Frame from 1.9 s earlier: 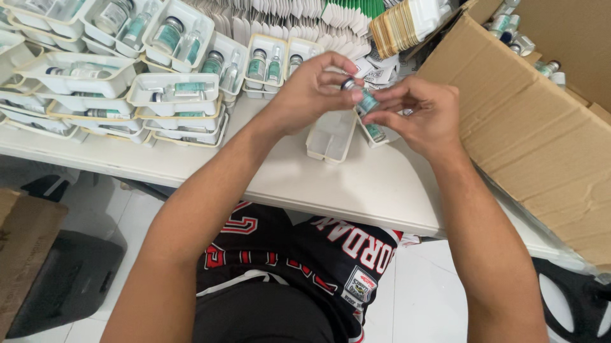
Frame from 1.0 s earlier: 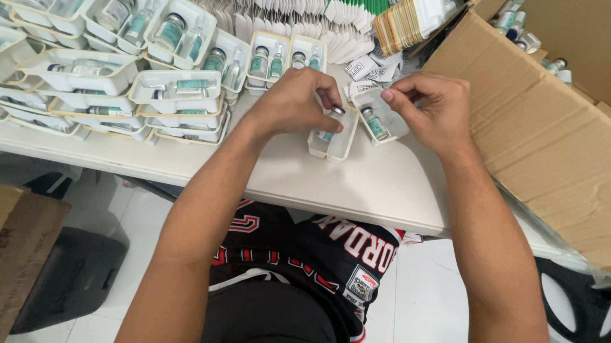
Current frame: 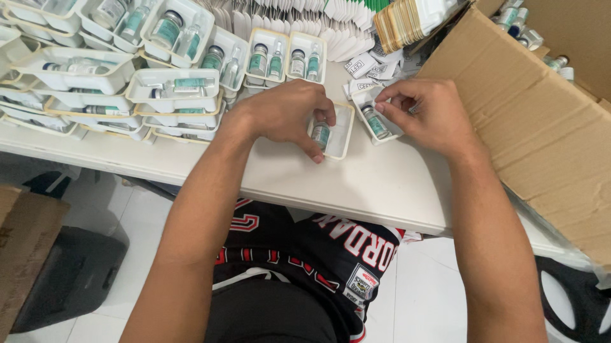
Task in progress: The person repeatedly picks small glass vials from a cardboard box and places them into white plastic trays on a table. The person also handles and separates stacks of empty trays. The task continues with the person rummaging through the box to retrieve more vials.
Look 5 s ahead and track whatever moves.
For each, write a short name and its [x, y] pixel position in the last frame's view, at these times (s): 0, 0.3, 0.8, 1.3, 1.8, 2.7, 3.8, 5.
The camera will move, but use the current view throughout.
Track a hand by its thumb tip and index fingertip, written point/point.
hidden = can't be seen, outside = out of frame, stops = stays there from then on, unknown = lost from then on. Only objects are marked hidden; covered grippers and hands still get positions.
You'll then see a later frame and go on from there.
glass vial with dark cap: [321, 134] [324, 128] [332, 123] hidden hidden hidden [373, 77] [373, 77]
white plastic tray with yellowish rim: [332, 131] [335, 123] [341, 117] [399, 62] stops
clear glass ampoule: hidden hidden hidden hidden hidden hidden [437, 79] [388, 106]
open cardboard box of vials: [530, 114] [530, 114] [530, 114] [530, 114] outside outside outside [595, 153]
left hand: [314, 162]/[326, 122] [322, 154]/[325, 119] [336, 147]/[337, 112] [542, 73]/[534, 45] [545, 84]/[570, 59] [540, 84]/[565, 74] [461, 53]/[448, 36] unknown
right hand: [380, 110]/[380, 100] [376, 152]/[375, 115] [366, 142]/[368, 114] outside [589, 150]/outside [590, 151]/outside [454, 92]/[476, 59] outside

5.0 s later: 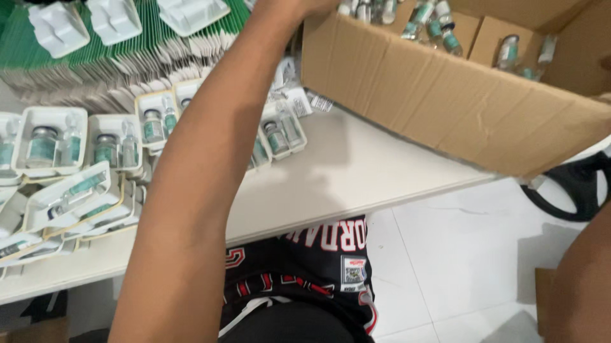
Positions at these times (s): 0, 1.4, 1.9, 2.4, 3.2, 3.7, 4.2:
open cardboard box of vials: [458, 71] hidden [491, 80] [486, 65] [458, 25] [457, 51] [457, 51]

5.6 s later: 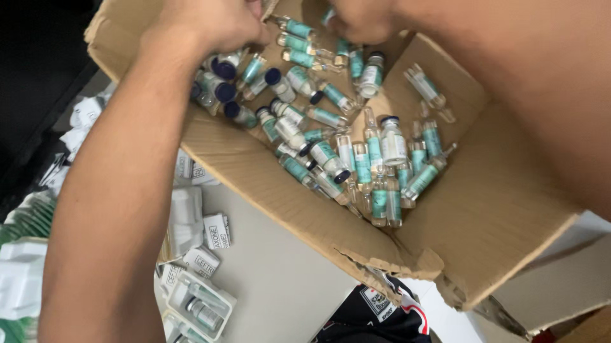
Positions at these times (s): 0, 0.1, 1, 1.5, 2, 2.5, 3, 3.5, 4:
left hand: [272, 41]/[255, 22] [270, 41]/[254, 22] [260, 30]/outside [262, 35]/outside [266, 43]/[255, 2] [267, 45]/[253, 3] [259, 40]/[250, 2] [266, 47]/[249, 15] [266, 48]/[247, 16]
right hand: [332, 33]/[345, 23] [320, 43]/[340, 18] [259, 88]/[251, 52] [263, 94]/[257, 80] [308, 97]/[299, 88] [361, 93]/[369, 81] [258, 116]/[264, 86] [294, 124]/[264, 122] [285, 121]/[268, 102]

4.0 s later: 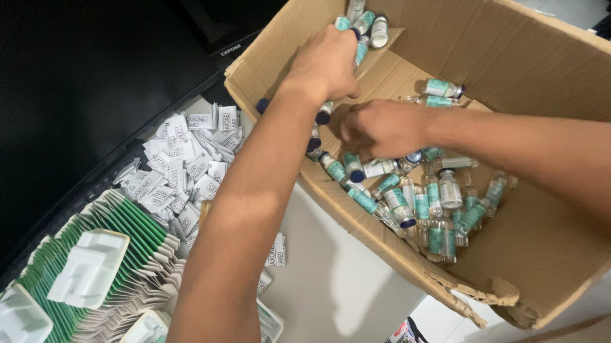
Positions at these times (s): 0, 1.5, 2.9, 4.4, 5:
open cardboard box of vials: [422, 162] [422, 162] [422, 162] [454, 141] [457, 144]
left hand: [353, 97]/[343, 70] [333, 79]/[336, 61] [435, 135]/[454, 86] [423, 147]/[434, 133] [415, 145]/[423, 127]
right hand: [361, 159]/[344, 140] [365, 179]/[342, 163] outside outside/[602, 229] outside/[600, 226]

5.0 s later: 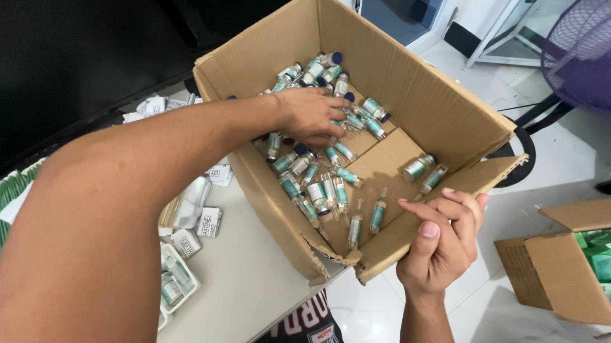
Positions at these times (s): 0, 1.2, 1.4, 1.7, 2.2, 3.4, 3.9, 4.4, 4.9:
open cardboard box of vials: [353, 148] [356, 145] [355, 146] [353, 144] [338, 139] [345, 136] [345, 136] [339, 140] [354, 141]
left hand: [327, 148]/[338, 135] [292, 122]/[316, 111] [291, 112]/[315, 101] [322, 106]/[339, 84] [374, 214]/[416, 181] [370, 169]/[380, 151] [366, 138]/[374, 125] [376, 185]/[395, 161] [323, 224]/[379, 198]

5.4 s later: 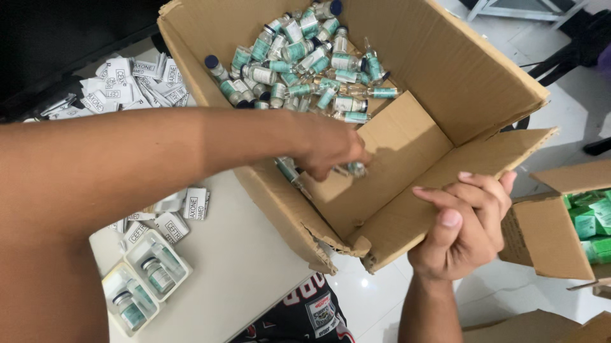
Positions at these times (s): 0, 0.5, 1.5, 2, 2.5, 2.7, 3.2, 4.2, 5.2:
open cardboard box of vials: [355, 119] [347, 124] [346, 124] [352, 122] [351, 122] [351, 122] [349, 125] [356, 138] [351, 133]
left hand: [319, 173]/[357, 167] [271, 87]/[291, 55] [245, 94]/[267, 68] [289, 172]/[301, 158] [288, 176]/[291, 161] [285, 159]/[283, 151] [309, 47]/[295, 44] [345, 96]/[349, 59] [323, 160]/[366, 139]
right hand: [449, 208]/[424, 186] [427, 175]/[410, 176] [436, 171]/[414, 164] [447, 173]/[422, 167] [450, 180]/[429, 171] [457, 187]/[436, 176] [445, 177]/[428, 172] [397, 215]/[378, 179] [381, 223]/[360, 176]

